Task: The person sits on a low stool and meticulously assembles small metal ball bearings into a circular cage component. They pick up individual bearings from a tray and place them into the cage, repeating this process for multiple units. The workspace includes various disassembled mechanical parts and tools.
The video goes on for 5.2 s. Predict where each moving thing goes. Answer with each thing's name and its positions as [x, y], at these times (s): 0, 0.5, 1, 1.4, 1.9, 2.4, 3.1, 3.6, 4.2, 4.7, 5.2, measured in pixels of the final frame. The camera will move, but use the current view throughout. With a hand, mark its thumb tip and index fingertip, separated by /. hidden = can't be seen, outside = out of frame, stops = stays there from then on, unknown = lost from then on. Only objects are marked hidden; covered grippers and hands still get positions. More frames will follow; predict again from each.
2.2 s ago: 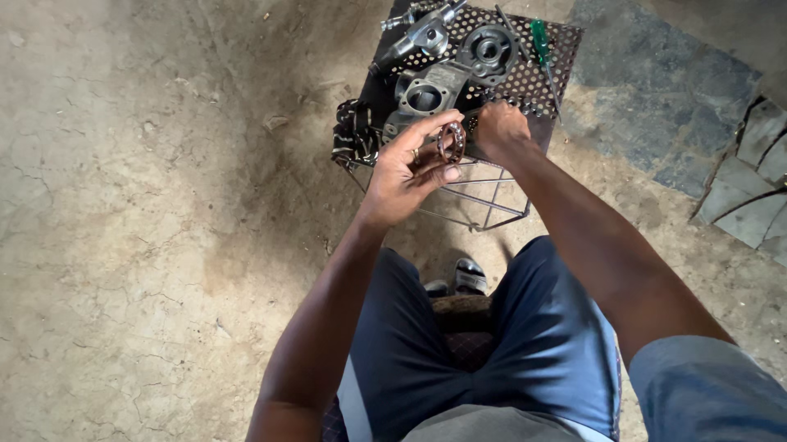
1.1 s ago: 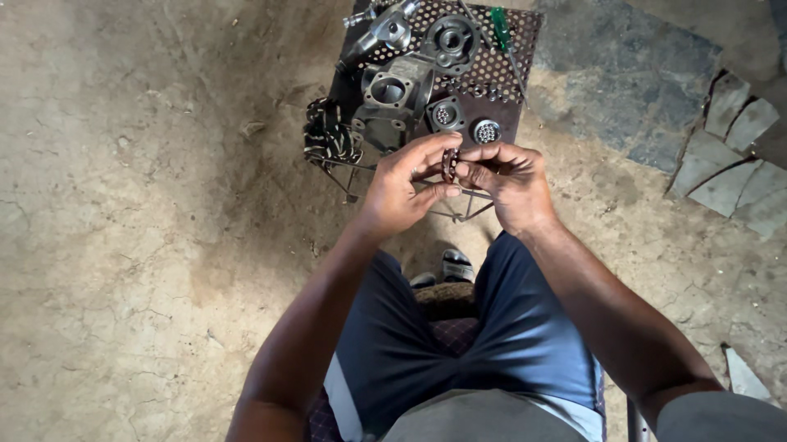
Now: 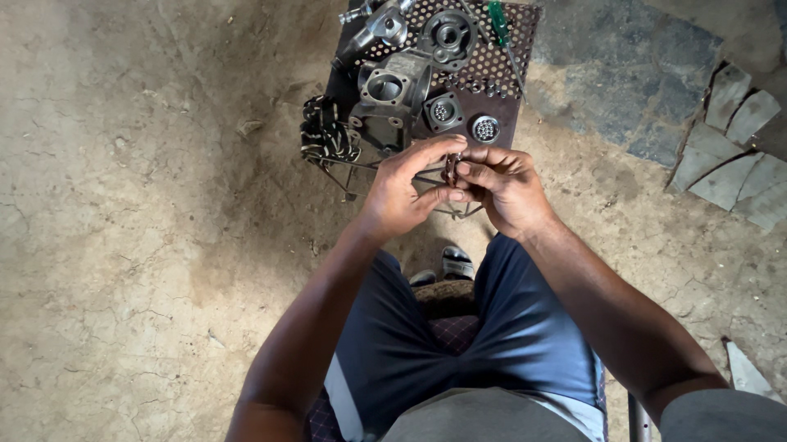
right hand: [466, 166]/[459, 156] [469, 169]/[466, 159] [467, 168]/[455, 157] [470, 164]/[471, 149] [467, 165]/[462, 165] [466, 167]/[458, 166] [470, 165]/[462, 161] [469, 168]/[472, 153] [474, 159]/[474, 165] [470, 164]/[469, 161] [471, 167]/[470, 159]

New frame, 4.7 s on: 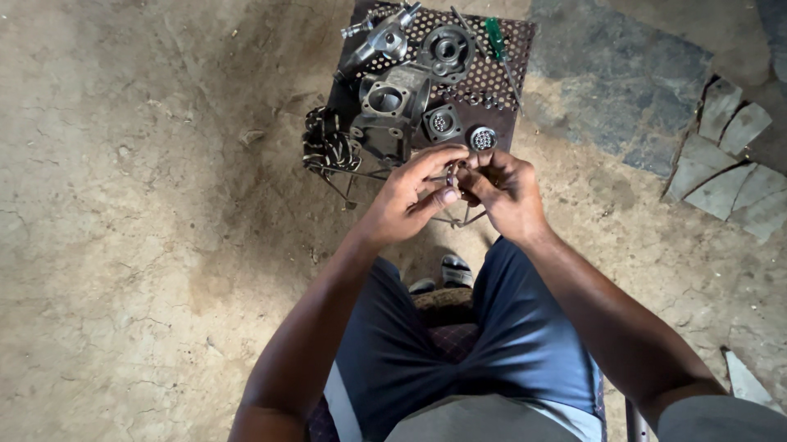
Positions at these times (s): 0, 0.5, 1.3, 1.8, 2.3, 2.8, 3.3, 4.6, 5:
ring-shaped ball bearing cage: [455, 178] [454, 173] [455, 175] [425, 138] stops
left hand: [455, 194]/[464, 153] [454, 190]/[462, 150] [459, 197]/[461, 150] [431, 158]/[423, 116] stops
right hand: [466, 173]/[464, 170] [466, 176]/[466, 169] [469, 174]/[463, 191] [461, 148]/[468, 141] [444, 122]/[448, 113] [443, 127]/[446, 115] [442, 129]/[448, 117] [450, 137]/[444, 124] [450, 138]/[444, 120]

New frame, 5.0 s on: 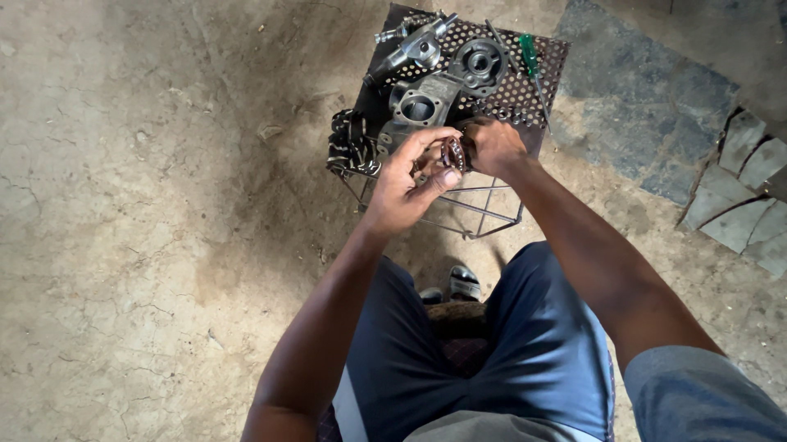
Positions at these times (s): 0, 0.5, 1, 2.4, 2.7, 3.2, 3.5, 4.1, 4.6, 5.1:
ring-shaped ball bearing cage: [454, 153] [451, 154] [452, 154] [478, 195] [477, 199] [479, 207] [481, 211] [481, 203] [483, 205] [489, 205]
left hand: [457, 175]/[454, 135] [454, 176]/[453, 135] [455, 176]/[454, 135] [483, 216]/[494, 174] [484, 220]/[494, 177] [488, 227]/[501, 189] [488, 231]/[503, 193] [493, 225]/[499, 183] [491, 231]/[496, 183] [495, 236]/[502, 179]
right hand: [469, 150]/[464, 132] [466, 150]/[462, 135] [470, 150]/[473, 139] [495, 197]/[491, 186] [490, 202]/[489, 192] [492, 204]/[491, 189] [488, 207]/[494, 195] [495, 204]/[493, 187] [491, 202]/[500, 191] [496, 197]/[498, 203]

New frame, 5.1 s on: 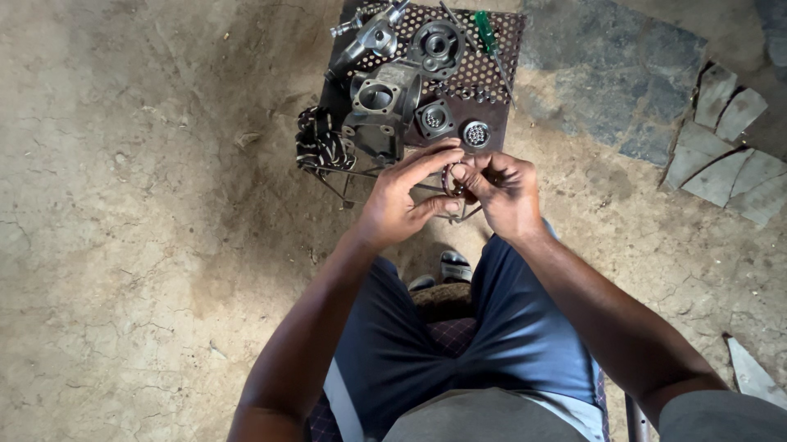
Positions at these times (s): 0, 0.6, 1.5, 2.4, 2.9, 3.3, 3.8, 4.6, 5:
ring-shaped ball bearing cage: [453, 179] [454, 183] [450, 177] [451, 168] [439, 172] [432, 159] [406, 143] stops
left hand: [458, 208]/[457, 150] [458, 209]/[465, 155] [452, 202]/[458, 153] [453, 195]/[448, 145] [436, 173]/[438, 153] [422, 158]/[426, 140] [402, 143]/[398, 129] stops
right hand: [461, 171]/[465, 177] [460, 176]/[462, 168] [460, 171]/[457, 181] [466, 164]/[465, 158] [458, 168]/[447, 158] [460, 170]/[453, 160] [449, 129]/[450, 119] [435, 118]/[434, 105] [430, 119]/[437, 100]

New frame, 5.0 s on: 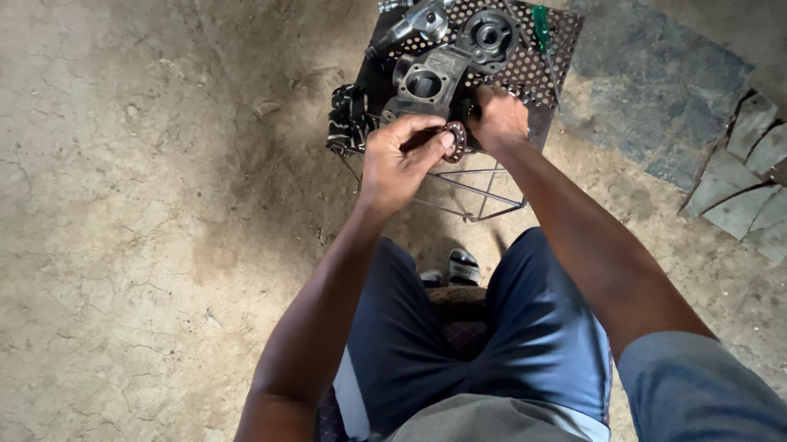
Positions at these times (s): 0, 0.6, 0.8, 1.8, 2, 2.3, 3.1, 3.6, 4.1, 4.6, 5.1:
ring-shaped ball bearing cage: [453, 141] [479, 159] [480, 163] [486, 167] [489, 168] [490, 169] [489, 173] [480, 167] [479, 168] [485, 169] [482, 160]
left hand: [448, 139]/[447, 124] [480, 159]/[478, 144] [482, 164]/[481, 149] [484, 172]/[482, 155] [486, 176]/[485, 157] [488, 176]/[488, 159] [485, 176]/[489, 162] [475, 162]/[476, 150] [475, 163]/[476, 150] [485, 192]/[491, 144] [478, 179]/[488, 136]
right hand: [469, 118]/[480, 100] [497, 165]/[501, 157] [494, 170]/[500, 162] [485, 171]/[495, 168] [486, 173]/[500, 170] [485, 172]/[498, 169] [489, 173]/[492, 169] [496, 169]/[489, 160] [492, 173]/[491, 158] [497, 165]/[489, 177] [509, 158]/[503, 161]

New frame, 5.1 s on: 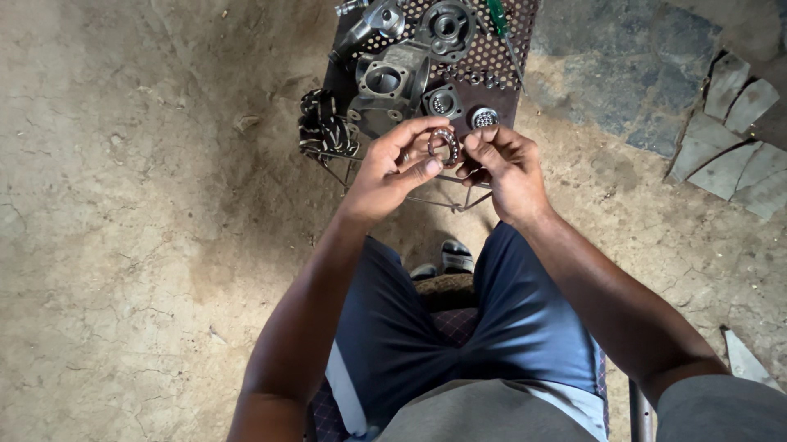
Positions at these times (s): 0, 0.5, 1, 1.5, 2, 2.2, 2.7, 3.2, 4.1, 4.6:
ring-shaped ball bearing cage: [443, 146] [450, 155] [450, 172] [452, 165] [451, 165] [452, 165] [413, 120] stops
left hand: [441, 165]/[445, 123] [446, 171]/[455, 137] [441, 157]/[460, 155] [453, 183]/[462, 142] [460, 190]/[465, 140] [460, 192]/[463, 144] [421, 138]/[409, 95] stops
right hand: [471, 142]/[467, 145] [456, 159]/[463, 148] [456, 156]/[469, 149] [457, 161]/[462, 149] [459, 167]/[456, 149] [457, 164]/[455, 156] [470, 139]/[472, 131] [443, 107]/[441, 94] [440, 113]/[453, 96] [437, 108]/[452, 96]

